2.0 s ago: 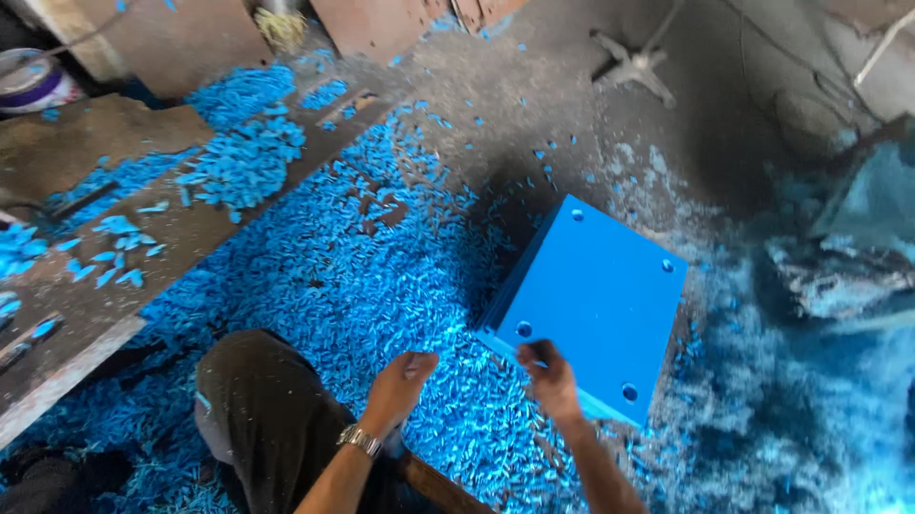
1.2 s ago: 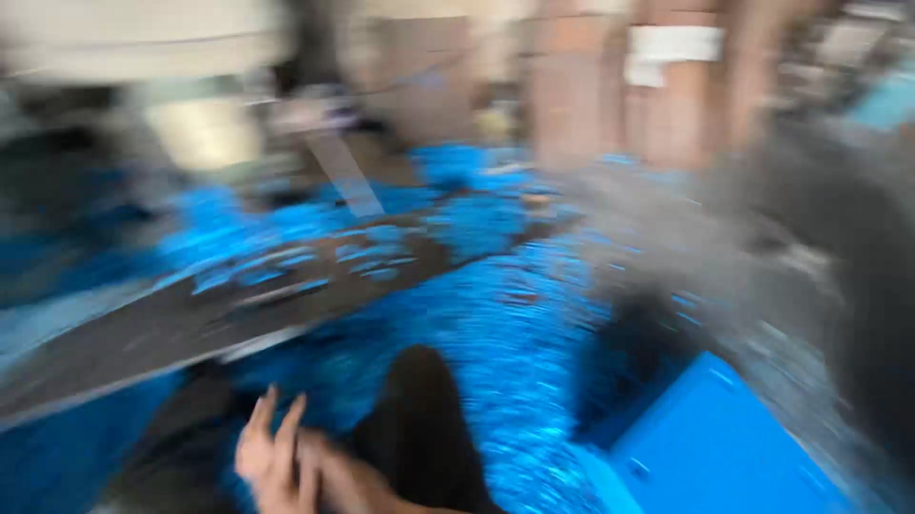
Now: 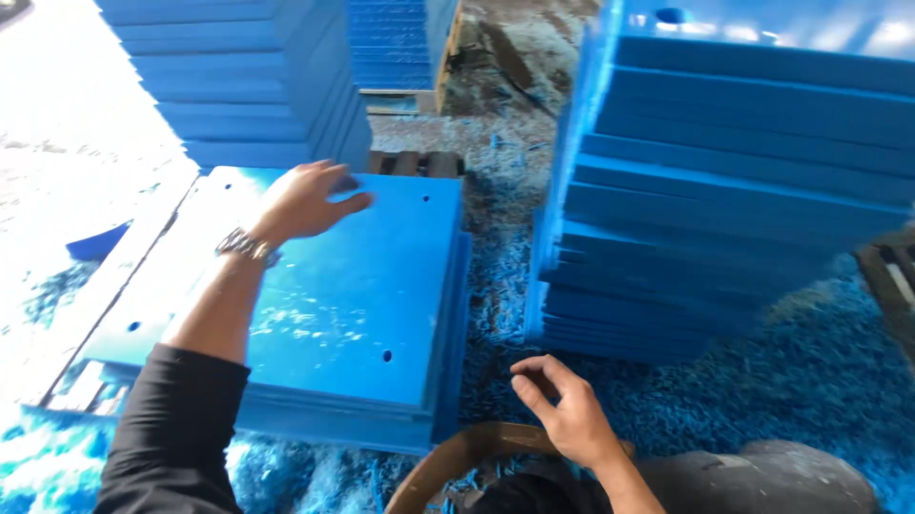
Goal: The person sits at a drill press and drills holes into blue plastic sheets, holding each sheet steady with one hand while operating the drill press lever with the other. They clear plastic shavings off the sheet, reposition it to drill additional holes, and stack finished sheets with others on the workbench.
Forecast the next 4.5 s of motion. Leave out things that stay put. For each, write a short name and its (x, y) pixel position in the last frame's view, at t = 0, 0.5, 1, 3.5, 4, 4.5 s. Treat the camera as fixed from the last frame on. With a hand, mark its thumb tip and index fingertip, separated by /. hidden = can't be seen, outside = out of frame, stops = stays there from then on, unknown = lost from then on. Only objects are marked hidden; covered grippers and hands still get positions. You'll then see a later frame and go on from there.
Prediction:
blue plastic sheet with corner holes: (293, 283) (269, 282) (342, 328) (776, 513) (748, 479) outside
left hand: (368, 203)/(354, 190) (177, 213)/(116, 219) (212, 237)/(179, 271) (804, 409)/(749, 406) (762, 380)/(715, 381) (694, 365)/(689, 365)
right hand: (517, 388)/(513, 377) (443, 327)/(452, 315) (483, 340)/(472, 344) unknown

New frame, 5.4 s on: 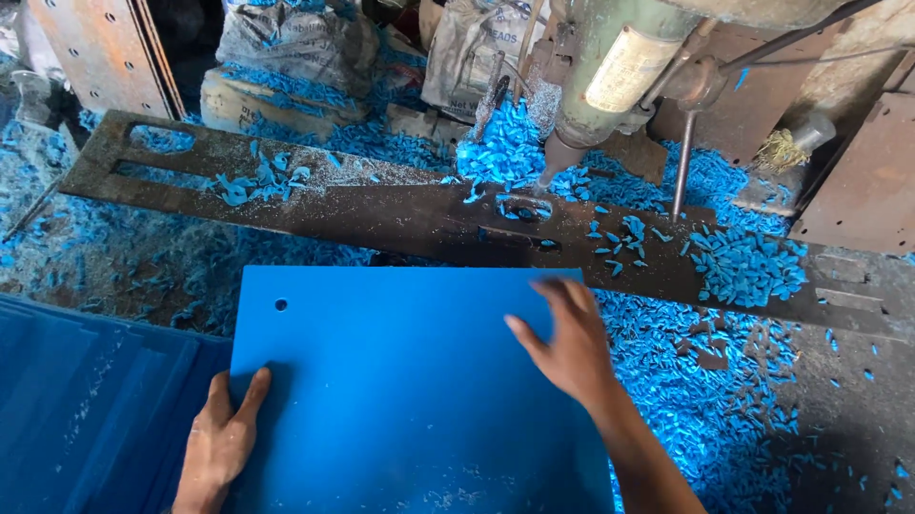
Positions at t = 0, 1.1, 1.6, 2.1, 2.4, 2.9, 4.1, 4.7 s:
blue plastic sheet with corner holes: (415, 414) (420, 409) (402, 396) (415, 343) (424, 331) (424, 327) (427, 336) (432, 332)
left hand: (263, 374)/(246, 383) (271, 382)/(261, 397) (240, 394)/(231, 420) (265, 330)/(257, 337) (292, 315)/(248, 291) (497, 234)/(463, 180) (519, 235)/(480, 187) (532, 242)/(490, 180)
right hand: (508, 317)/(533, 282) (566, 491)/(566, 461) (571, 506)/(576, 471) (574, 467)/(584, 402) (575, 443)/(590, 380) (581, 440)/(612, 383) (589, 437)/(618, 377) (701, 311)/(732, 266)

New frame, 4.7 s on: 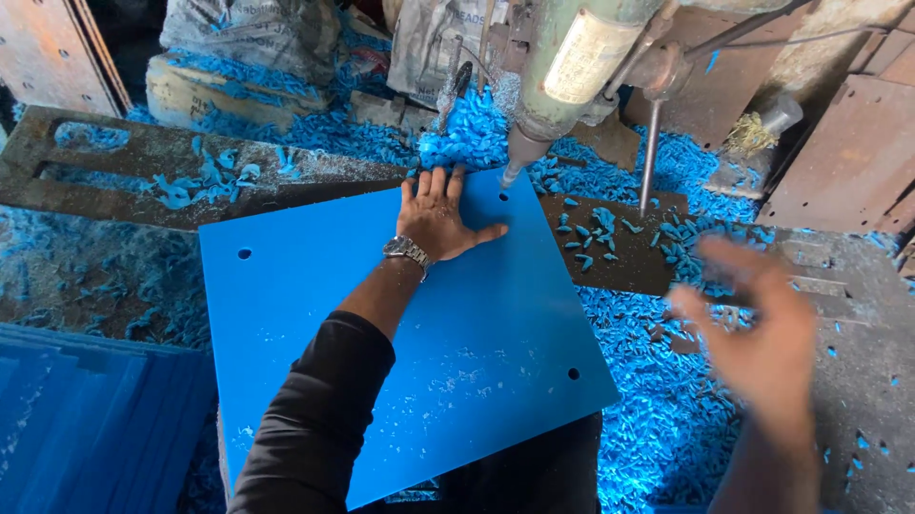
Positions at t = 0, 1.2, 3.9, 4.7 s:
metal drill press feed lever: (650, 150) (656, 172) (701, 48) (700, 45)
right hand: (675, 301)/(707, 252) (638, 236)/(632, 221) outside outside

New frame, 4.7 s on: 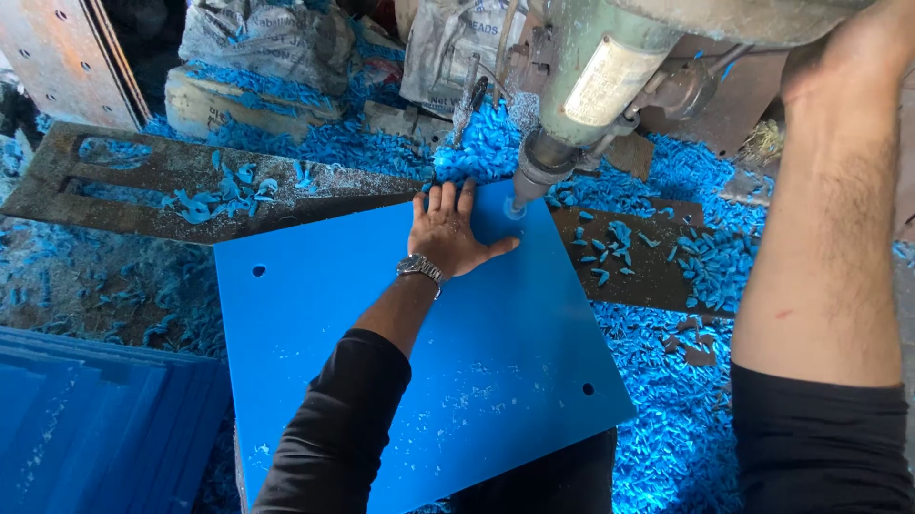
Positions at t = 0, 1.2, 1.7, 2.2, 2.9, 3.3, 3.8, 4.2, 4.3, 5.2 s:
metal drill press feed lever: (729, 59) (742, 57) (749, 58) (754, 58) (758, 60) (757, 65) (773, 59) (777, 61) (775, 60) (779, 70)
right hand: outside outside outside outside outside outside/(884, 6) outside/(896, 27) outside/(890, 22) outside/(884, 21) outside/(886, 29)

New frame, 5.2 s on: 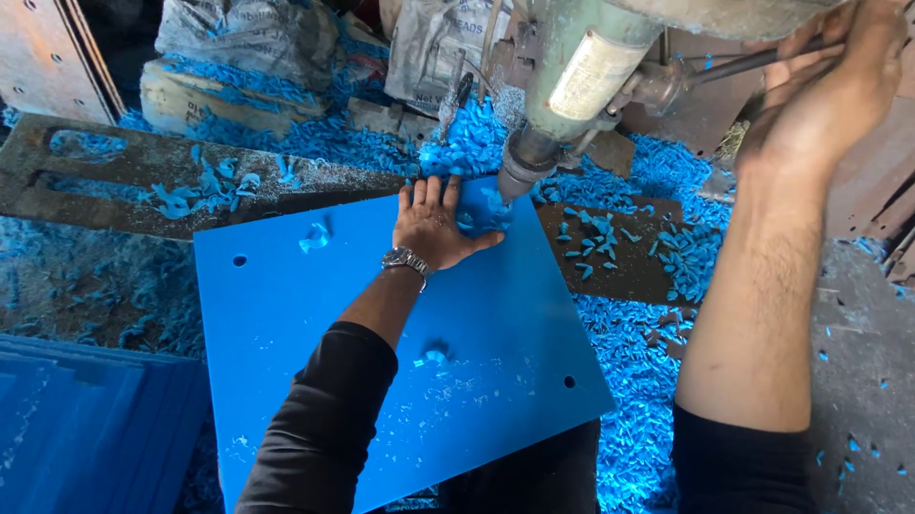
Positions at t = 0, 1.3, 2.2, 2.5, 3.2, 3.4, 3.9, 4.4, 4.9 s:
metal drill press feed lever: (743, 64) (739, 79) (726, 88) (729, 91) (725, 95) (723, 105) (720, 105) (715, 106) (698, 111)
right hand: (891, 4)/(838, 26) (893, 40)/(835, 66) (874, 71)/(824, 96) (876, 83)/(818, 124) (873, 102)/(812, 129) (866, 113)/(799, 141) (849, 128)/(789, 153) (839, 148)/(776, 173) (818, 160)/(753, 156)

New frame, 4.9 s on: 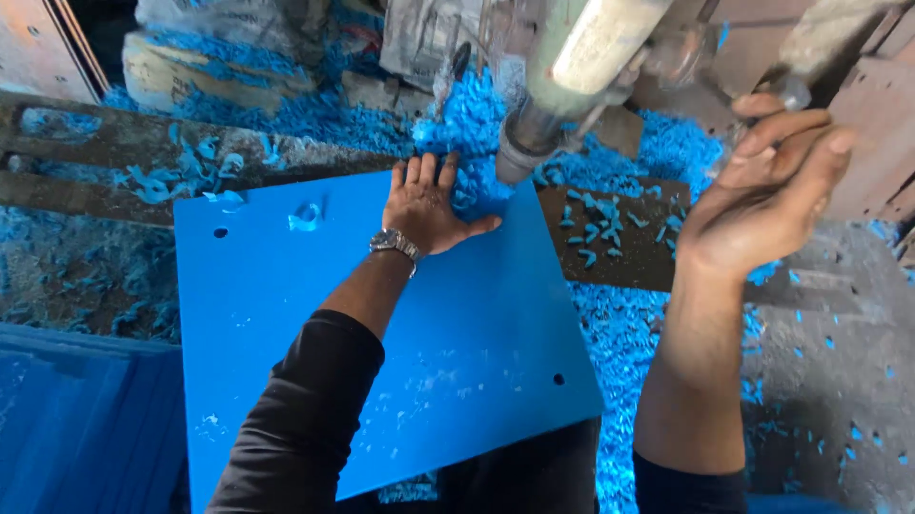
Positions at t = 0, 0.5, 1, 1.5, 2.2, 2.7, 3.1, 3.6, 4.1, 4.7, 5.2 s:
blue plastic sheet with corner holes: (382, 321) (381, 321) (381, 321) (390, 323) (397, 360) (400, 399) stops
metal drill press feed lever: (722, 94) (722, 99) (717, 85) (721, 18) (665, 141) stops
left hand: (496, 224)/(449, 151) (497, 224)/(450, 154) (493, 223)/(446, 150) (492, 237)/(456, 155) (507, 254)/(462, 180) (518, 295)/(472, 213) (518, 289)/(471, 212) (518, 290)/(473, 214) (516, 291)/(473, 215) (521, 290)/(475, 214) (518, 300)/(475, 215)
right hand: (855, 151)/(779, 146) (849, 163)/(783, 162) (849, 142)/(791, 143) outside (594, 263)/(583, 264) (520, 241)/(525, 240) (560, 227)/(566, 225) (526, 254)/(531, 253) (522, 261)/(543, 253) (544, 236)/(551, 234) (515, 255)/(516, 254)

